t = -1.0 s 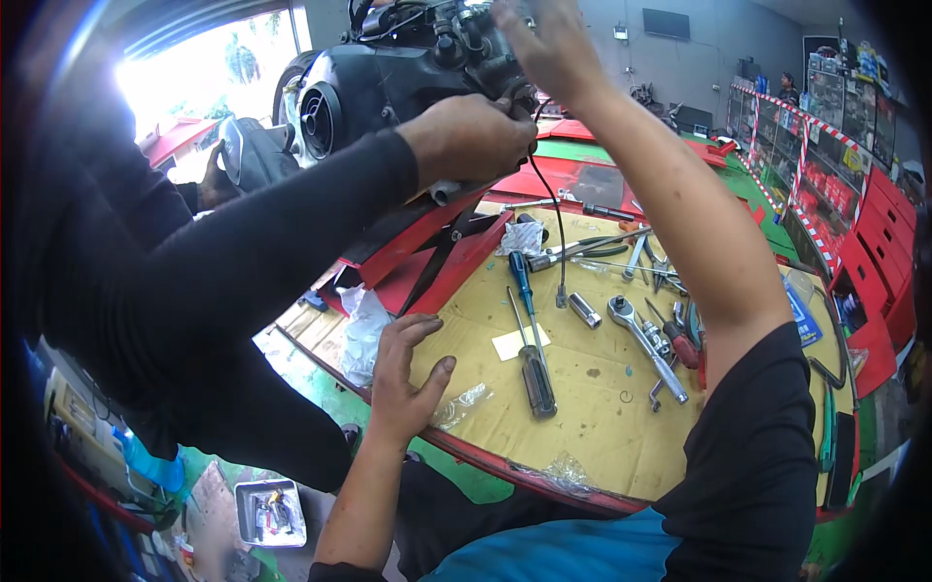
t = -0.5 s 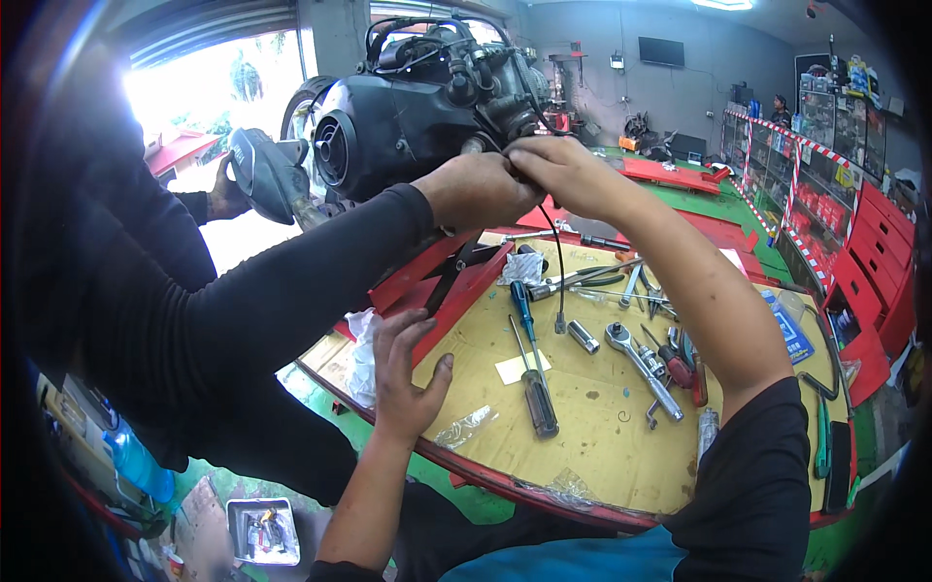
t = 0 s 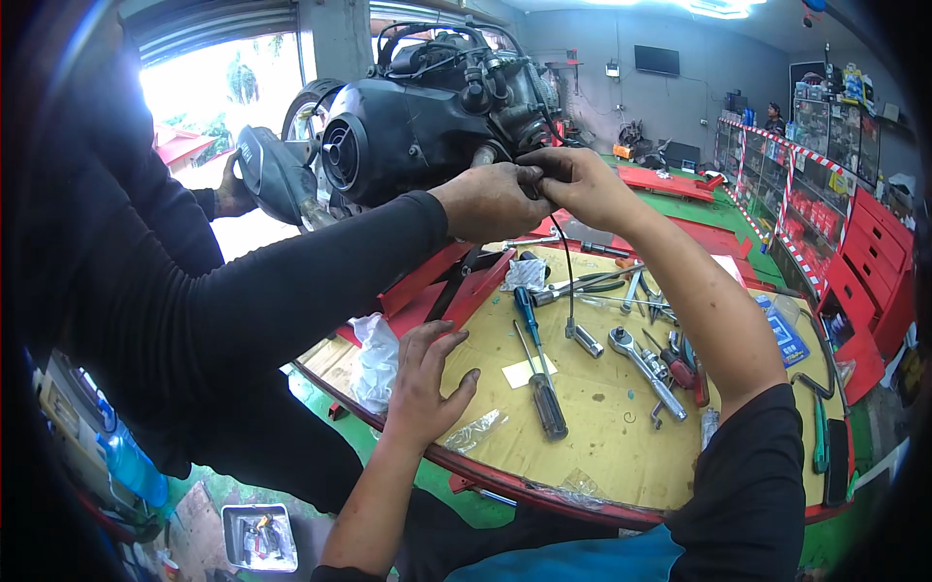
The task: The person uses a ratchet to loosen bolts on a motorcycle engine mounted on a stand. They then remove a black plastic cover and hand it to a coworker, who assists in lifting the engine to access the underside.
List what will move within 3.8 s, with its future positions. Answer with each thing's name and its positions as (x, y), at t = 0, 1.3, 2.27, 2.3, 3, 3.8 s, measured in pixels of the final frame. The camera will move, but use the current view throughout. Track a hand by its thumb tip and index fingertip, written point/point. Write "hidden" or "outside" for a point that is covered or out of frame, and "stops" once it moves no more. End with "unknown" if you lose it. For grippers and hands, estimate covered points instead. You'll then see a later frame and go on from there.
thin black cable with end connector: (559, 230) (570, 271) (561, 255) (560, 255) (593, 271) (581, 281)
right hand: (538, 182)/(518, 162) (509, 174)/(512, 165) (508, 168)/(524, 167) (507, 168)/(524, 167) (516, 170)/(536, 175) (504, 176)/(523, 180)

